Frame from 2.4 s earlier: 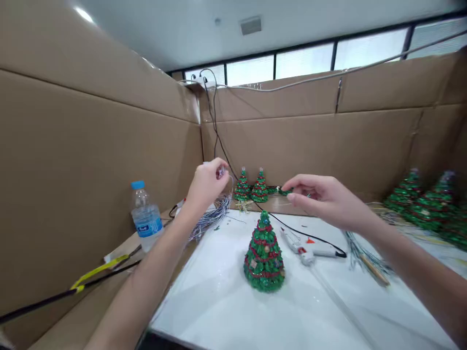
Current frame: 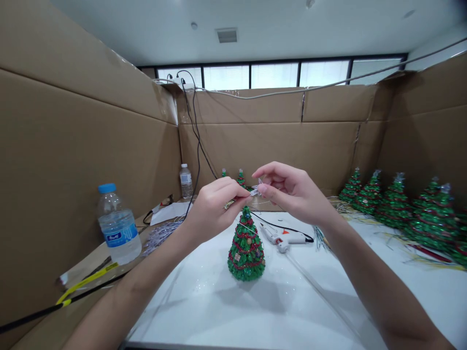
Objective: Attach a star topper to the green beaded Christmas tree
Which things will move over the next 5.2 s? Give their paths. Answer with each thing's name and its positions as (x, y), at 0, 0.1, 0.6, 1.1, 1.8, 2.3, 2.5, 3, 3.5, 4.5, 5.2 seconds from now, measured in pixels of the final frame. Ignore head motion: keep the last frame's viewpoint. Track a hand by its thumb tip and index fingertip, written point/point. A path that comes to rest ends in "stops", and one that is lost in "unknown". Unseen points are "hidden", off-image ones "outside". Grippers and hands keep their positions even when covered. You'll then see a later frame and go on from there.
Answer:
clear star topper with wire: (259, 189) (260, 189) (297, 157) (367, 127) (393, 121) stops
left hand: (249, 197)/(248, 203) (250, 197)/(249, 203) (253, 196)/(251, 197) (243, 188)/(243, 188) (232, 191)/(230, 191) (245, 196)/(238, 192) (248, 199)/(241, 196) (250, 203)/(246, 203) (252, 201)/(247, 201) (251, 205)/(248, 205) (251, 206)/(248, 205)
right hand: (258, 188)/(253, 182) (258, 189)/(253, 182) (297, 154)/(296, 147) (374, 124)/(384, 121) (408, 116)/(418, 108) (406, 120)/(425, 108) (406, 120)/(423, 105) (404, 120)/(422, 105) (404, 122)/(420, 110) (407, 121)/(421, 107) (409, 121)/(420, 107)

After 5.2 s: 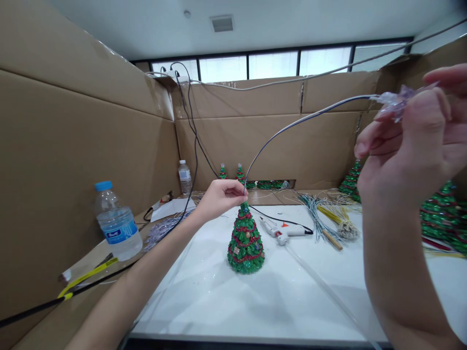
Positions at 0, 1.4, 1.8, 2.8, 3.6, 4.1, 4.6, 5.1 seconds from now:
clear star topper with wire: (399, 101) (395, 104) (395, 104) (399, 102) (402, 102) (382, 107) (351, 118) (298, 142)
left hand: (249, 200)/(246, 200) (245, 198)/(246, 201) (246, 199)/(245, 200) (245, 197)/(245, 200) (250, 200)/(248, 202) (252, 192)/(252, 198) (251, 199)/(253, 199) (249, 189)/(255, 193)
right hand: (417, 102)/(430, 86) (415, 103)/(428, 89) (416, 103)/(424, 87) (418, 101)/(424, 86) (421, 102)/(429, 83) (396, 106)/(408, 90) (354, 112)/(353, 100) (298, 139)/(289, 130)

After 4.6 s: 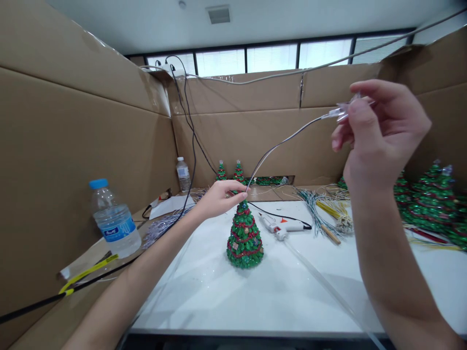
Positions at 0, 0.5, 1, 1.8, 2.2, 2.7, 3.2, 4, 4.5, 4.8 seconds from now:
clear star topper with wire: (349, 110) (294, 137) (257, 160) (264, 156) (248, 173) (242, 189) (243, 193) (238, 193) stops
green beaded Christmas tree: (244, 237) (244, 237) (244, 237) (240, 227) (238, 220) (238, 225) (239, 236) (241, 241) (239, 245) (239, 245)
left hand: (248, 195)/(250, 196) (246, 185)/(252, 190) (245, 186)/(248, 186) (247, 229)/(240, 216) (247, 222)/(236, 209) (246, 226)/(238, 212) (246, 233)/(235, 215) (237, 239)/(251, 218) (236, 207)/(243, 193) (241, 191)/(241, 191)
right hand: (351, 103)/(351, 90) (294, 133)/(285, 124) (257, 160)/(247, 155) (263, 157)/(263, 153) (250, 177)/(244, 176) (244, 189)/(239, 191) (248, 190)/(241, 192) (241, 195)/(235, 194) (259, 190)/(254, 187) (294, 230)/(276, 219)

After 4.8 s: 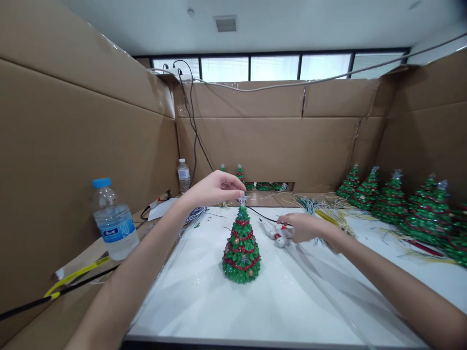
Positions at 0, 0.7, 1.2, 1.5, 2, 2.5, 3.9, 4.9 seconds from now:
white hot glue gun: (278, 233) (282, 217) (301, 191) (294, 202) (290, 223) (287, 224) stops
right hand: (295, 237)/(277, 226) (289, 219)/(283, 212) (281, 195)/(286, 202) (279, 206)/(288, 217) (281, 217)/(287, 220) stops

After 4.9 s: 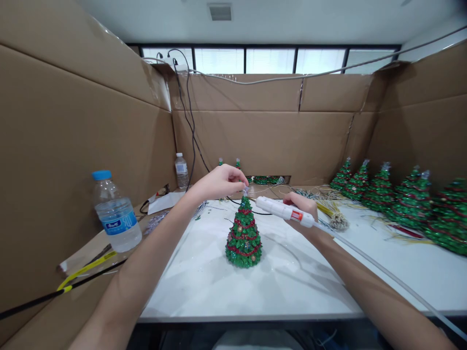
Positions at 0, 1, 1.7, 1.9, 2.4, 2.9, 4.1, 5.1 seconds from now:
left hand: (243, 188)/(246, 191) (253, 191)/(247, 192) (251, 191)/(248, 191) (250, 191)/(247, 191) (250, 191)/(248, 190) (247, 191)/(249, 189) (245, 188)/(250, 189) (242, 185)/(253, 189)

